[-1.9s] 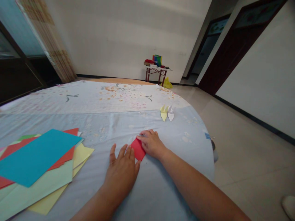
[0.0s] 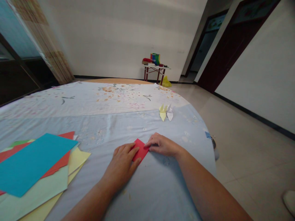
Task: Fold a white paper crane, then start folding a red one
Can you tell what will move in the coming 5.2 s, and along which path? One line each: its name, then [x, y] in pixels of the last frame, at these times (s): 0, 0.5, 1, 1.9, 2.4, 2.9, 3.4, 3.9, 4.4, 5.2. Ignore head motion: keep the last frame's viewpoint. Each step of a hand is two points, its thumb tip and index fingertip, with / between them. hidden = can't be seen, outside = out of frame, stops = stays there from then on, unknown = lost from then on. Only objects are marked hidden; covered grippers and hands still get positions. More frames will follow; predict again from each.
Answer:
left hand: [140, 158]/[141, 149] [141, 161]/[142, 150] [141, 161]/[143, 152] [136, 159]/[141, 153] [139, 161]/[141, 158] [142, 162]/[138, 159] [140, 160]/[138, 161] [134, 170]/[140, 168] [134, 173]/[139, 170] [136, 176]/[143, 165]
right hand: [149, 150]/[145, 149] [150, 151]/[147, 150] [149, 152]/[145, 148] [152, 151]/[146, 147] [150, 151]/[146, 148] [150, 152]/[145, 148] [149, 151]/[144, 146] [144, 150]/[143, 148] [140, 149]/[140, 148] [139, 150]/[140, 148]

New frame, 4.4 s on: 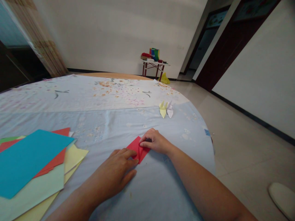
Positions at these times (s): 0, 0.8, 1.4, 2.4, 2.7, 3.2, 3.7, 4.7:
left hand: [135, 170]/[140, 167] [137, 174]/[144, 162] [136, 174]/[147, 158] [134, 175]/[147, 157] [133, 176]/[147, 158] [131, 180]/[145, 162] [136, 162]/[142, 153] [134, 158]/[142, 151]
right hand: [140, 146]/[140, 145] [140, 147]/[141, 145] [139, 146]/[144, 143] [139, 148]/[144, 144] [142, 140]/[148, 140] [140, 147]/[147, 141] [140, 146]/[147, 141] [142, 146]/[140, 141]

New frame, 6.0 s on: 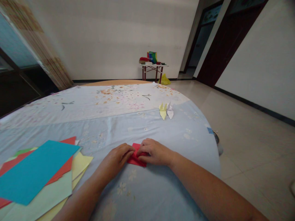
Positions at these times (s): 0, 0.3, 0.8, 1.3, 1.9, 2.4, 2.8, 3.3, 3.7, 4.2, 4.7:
left hand: [133, 153]/[135, 155] [135, 153]/[138, 152] [131, 154]/[135, 150] [135, 150]/[139, 148] [133, 160]/[135, 159] [136, 155]/[134, 157] [138, 153]/[137, 151] [138, 160]/[141, 157] [138, 164]/[141, 156] [138, 165]/[142, 156] [140, 160]/[143, 156]
right hand: [140, 159]/[138, 158] [137, 159]/[140, 158] [137, 158]/[140, 160] [143, 153]/[140, 147] stops

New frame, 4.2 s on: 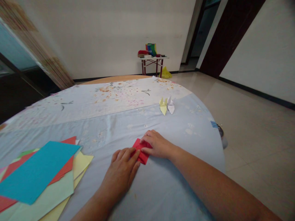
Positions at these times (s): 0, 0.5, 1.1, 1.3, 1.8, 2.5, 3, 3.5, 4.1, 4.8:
left hand: [138, 162]/[142, 153] [140, 158]/[143, 153] [141, 157]/[142, 154] [140, 160]/[142, 152] [143, 161]/[143, 151] [143, 165]/[142, 152] [141, 158]/[142, 154] [142, 160]/[141, 154] [145, 176]/[141, 152] [145, 180]/[141, 154]
right hand: [142, 150]/[141, 145] [142, 151]/[142, 144] [142, 150]/[141, 145] [142, 150]/[142, 144] [142, 151]/[141, 144] [145, 151]/[147, 145] [147, 157]/[145, 159] [148, 159]/[145, 162] [147, 163]/[143, 163] [149, 163]/[143, 165]

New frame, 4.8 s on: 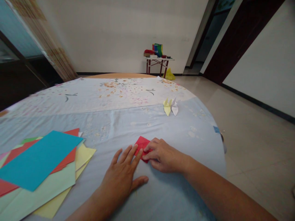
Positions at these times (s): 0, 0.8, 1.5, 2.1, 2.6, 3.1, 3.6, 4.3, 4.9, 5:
folded red origami paper: [143, 149] [144, 149] [141, 147] [140, 148] [133, 148] [135, 151] [136, 154] [138, 151] stops
left hand: [146, 178]/[143, 152] [145, 166]/[144, 145] [139, 156]/[138, 139] [134, 149]/[134, 143] [133, 144]/[133, 143] [134, 144]/[133, 142] [134, 145]/[132, 143] [137, 146]/[135, 140] [137, 147]/[138, 145] [137, 146]/[138, 145]
right hand: [151, 162]/[145, 163] [151, 162]/[144, 162] [148, 144]/[147, 138] [143, 145]/[145, 141] [135, 144]/[137, 140] [136, 145]/[135, 141] [136, 146]/[135, 143] [142, 144]/[137, 138] [140, 146]/[141, 145] [140, 145]/[141, 145]

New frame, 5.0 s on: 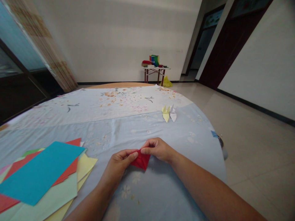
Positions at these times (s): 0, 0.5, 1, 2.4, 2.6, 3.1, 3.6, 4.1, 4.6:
folded red origami paper: [141, 158] [141, 159] [142, 161] [143, 156] [143, 152] [137, 155] [138, 156] [141, 159] [145, 159]
left hand: [138, 154]/[140, 152] [138, 151]/[142, 151] [140, 154]/[142, 154] [136, 153]/[132, 146] [138, 156]/[138, 153] [137, 152]/[137, 145] [136, 150]/[138, 145] [138, 157]/[139, 146] [142, 165]/[146, 160]
right hand: [142, 152]/[143, 152] [140, 150]/[142, 151] [141, 151]/[142, 153] [143, 146]/[142, 149] [145, 141]/[144, 146] [145, 146]/[137, 146] [144, 150]/[141, 142] [148, 154]/[142, 147] [159, 159]/[148, 156]

